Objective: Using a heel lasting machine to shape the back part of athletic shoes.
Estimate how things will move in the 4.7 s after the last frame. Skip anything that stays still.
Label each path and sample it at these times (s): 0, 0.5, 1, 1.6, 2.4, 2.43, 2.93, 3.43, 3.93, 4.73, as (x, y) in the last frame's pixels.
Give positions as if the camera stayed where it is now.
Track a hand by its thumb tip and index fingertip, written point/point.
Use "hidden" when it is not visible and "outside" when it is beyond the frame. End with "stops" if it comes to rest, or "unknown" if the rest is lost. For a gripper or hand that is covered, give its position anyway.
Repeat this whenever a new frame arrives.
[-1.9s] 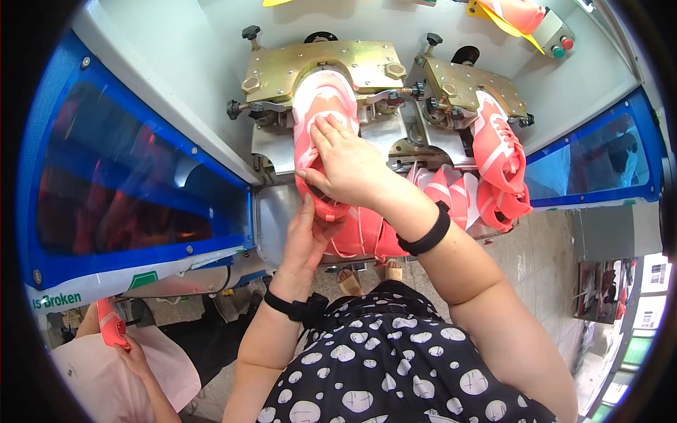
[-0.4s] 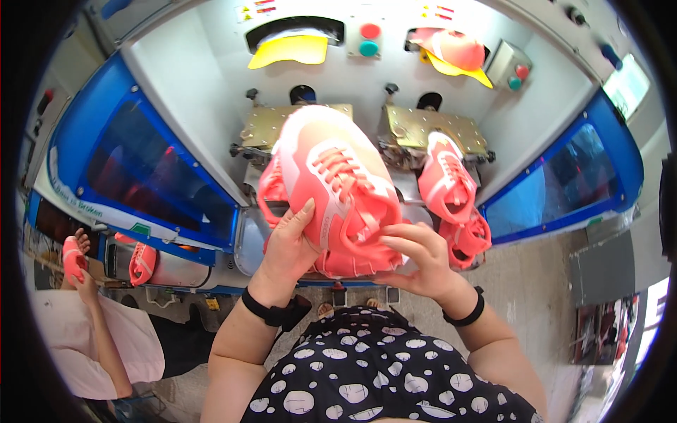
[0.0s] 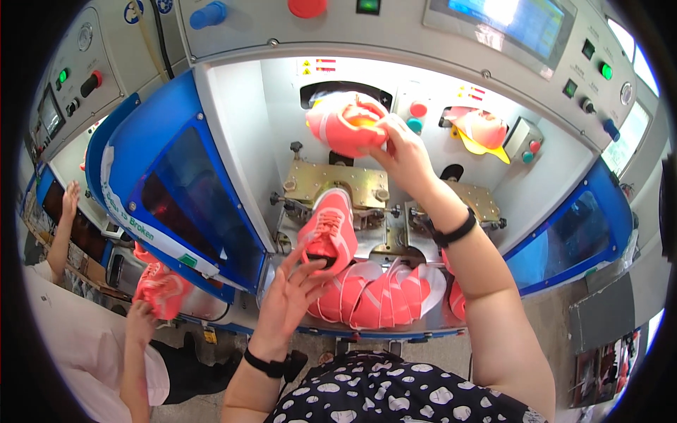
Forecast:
coral laced shoe upper: (347, 123) (346, 101) stops
coral laced shoe upper: (466, 243) (466, 243) (466, 243) (466, 243) (504, 247) (515, 252) (491, 286) stops
coral laced shoe upper: (479, 127) (479, 127) (479, 127) (479, 127) (479, 127) (479, 127) (479, 127) (479, 127) (490, 160) (476, 237)
left hand: (275, 267)/(301, 246) (266, 289)/(290, 282) (342, 288)/(362, 292) (432, 279)/(433, 284) (474, 246)/(477, 257) (471, 248)/(474, 259) (441, 294)/(438, 303) (395, 290)/(398, 297) (429, 288)/(433, 293) (458, 262)/(459, 263)
right hand: (365, 148)/(378, 130) (388, 155)/(398, 146) (397, 289)/(405, 294) (450, 335)/(449, 329) (517, 259)/(519, 257) (527, 268)/(529, 267) (493, 306)/(504, 296) (515, 155)/(520, 148) (498, 181)/(505, 170) (465, 247)/(467, 233)

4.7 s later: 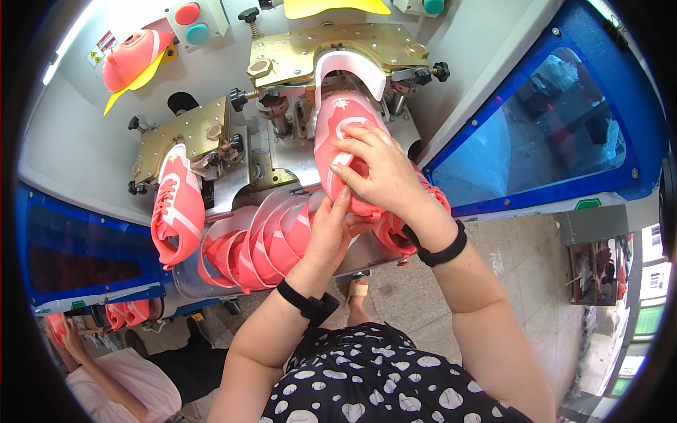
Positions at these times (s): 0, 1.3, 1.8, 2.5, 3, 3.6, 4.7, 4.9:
coral laced shoe upper: hidden hidden hidden (309, 233) (263, 184) outside outside outside
left hand: (343, 188)/(355, 184) (342, 186)/(360, 190) (346, 198)/(354, 208) (291, 262)/(296, 250) (240, 215)/(263, 183) (231, 224)/(258, 217) (170, 233)/(183, 228) (172, 233)/(187, 232)
right hand: (340, 168)/(341, 143) (336, 168)/(338, 140) (339, 173)/(338, 143) (310, 236)/(321, 237) (344, 273)/(357, 238) outside (280, 320)/(271, 315) (260, 315)/(250, 306)

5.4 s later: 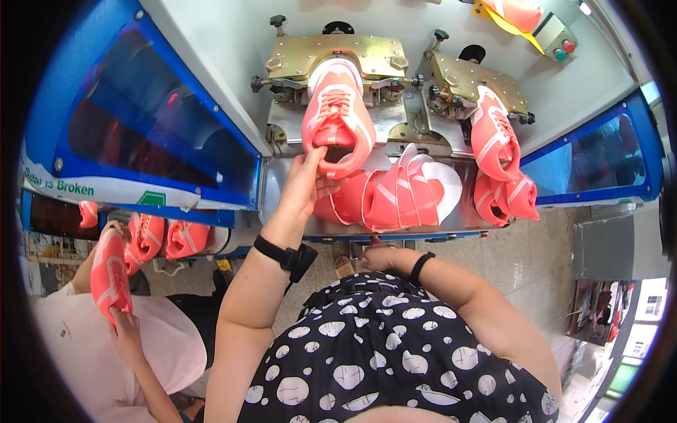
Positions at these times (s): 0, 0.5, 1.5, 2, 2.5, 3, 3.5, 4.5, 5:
coral laced shoe upper: (337, 118) (479, 150) (523, 189) (581, 180) (286, 182) (286, 183) (279, 191) stops
coral laced shoe upper: outside outside outside outside outside outside outside (330, 116) (332, 112)
left hand: (322, 148)/(328, 154) (446, 232)/(447, 193) (390, 203)/(396, 202) (327, 213)/(334, 218) (275, 219)/(275, 210) (291, 212)/(285, 207) (317, 181)/(323, 176) (315, 143)/(322, 144) (318, 143)/(327, 148)
right hand: (364, 266)/(362, 260) (461, 228)/(486, 222) (534, 209)/(549, 201) (595, 262)/(610, 226) (291, 226)/(286, 212) outside (349, 3)/outside (324, 137)/(328, 109) (313, 123)/(329, 98)

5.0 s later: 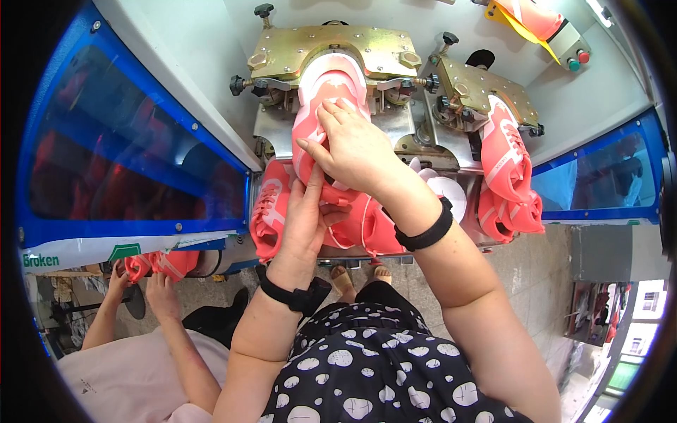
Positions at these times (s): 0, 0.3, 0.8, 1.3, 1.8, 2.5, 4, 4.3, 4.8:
coral laced shoe upper: hidden hidden hidden (429, 211) (460, 179) outside outside stops
left hand: (313, 164)/(323, 167) (312, 169)/(326, 171) (306, 179)/(322, 183) (400, 251)/(395, 223) (444, 230)/(452, 192) (251, 226)/(288, 201) (433, 228)/(431, 223) (502, 170)/(477, 163) (503, 160)/(494, 172)
right hand: (307, 141)/(326, 110) (309, 149)/(328, 111) (347, 154)/(351, 125) (428, 215)/(431, 214) (529, 255)/(523, 218) outside (478, 270)/(473, 266) (475, 254)/(473, 244) (526, 202)/(502, 198)

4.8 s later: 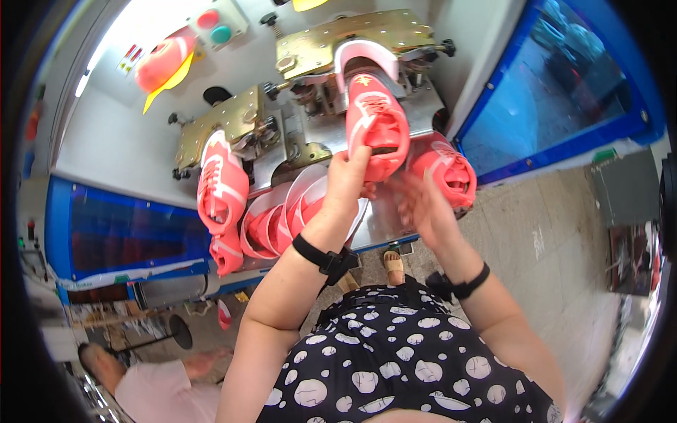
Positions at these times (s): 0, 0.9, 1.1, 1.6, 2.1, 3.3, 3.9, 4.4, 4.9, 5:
coral laced shoe upper: (376, 125) (446, 174) stops
coral laced shoe upper: outside outside outside outside outside (373, 122) (373, 115) (376, 120) (381, 125) (381, 125)
left hand: (363, 143)/(369, 156) (204, 267)/(211, 261) (201, 271)/(208, 271) (250, 259)/(249, 260) (337, 223)/(343, 225) (371, 157)/(376, 150) (373, 157)/(383, 154) (376, 164)/(385, 165) (341, 247)/(349, 255) (320, 253)/(330, 263)
right hand: (425, 175)/(399, 179) (316, 272)/(320, 268) (313, 212)/(314, 206) outside outside (363, 140)/(366, 120) (361, 137)/(364, 112) (368, 142)/(364, 114) (323, 202)/(332, 195) (307, 228)/(321, 221)

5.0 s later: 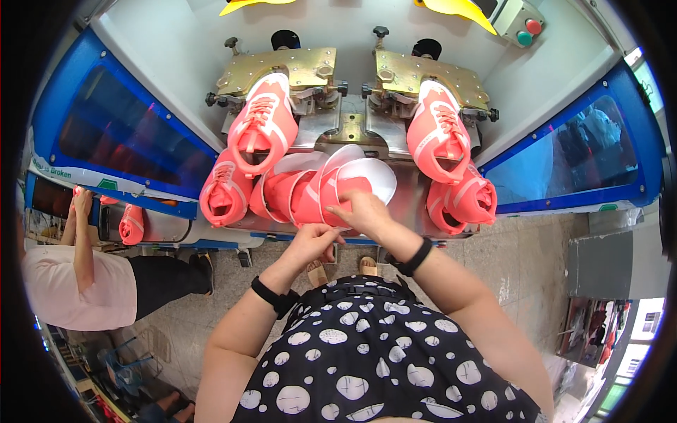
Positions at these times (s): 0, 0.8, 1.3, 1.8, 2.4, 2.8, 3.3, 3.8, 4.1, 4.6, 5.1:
coral laced shoe upper: (263, 125) (263, 125) (263, 125) (263, 125) (263, 125) (263, 125) (263, 125) (265, 126) (252, 123) (217, 192) (217, 190)
coral laced shoe upper: (354, 190) (437, 86) outside stops
left hand: (342, 229)/(346, 243) (379, 90)/(417, 87) (292, 147)/(323, 147) (278, 175)/(302, 180) (304, 223)/(301, 246) (358, 261)/(349, 277) (338, 241)/(337, 250) (245, 151)/(255, 151) (231, 161)/(250, 156) (181, 209)/(201, 213) (227, 217)/(197, 202)
right hand: (337, 201)/(349, 199) (464, 157)/(483, 141) outside (511, 57)/(508, 44) (360, 265)/(355, 265) (366, 263)/(358, 261) (358, 260)/(352, 259) (321, 260)/(316, 251) (328, 266)/(326, 262) (335, 246)/(329, 242) (289, 202)/(304, 194)

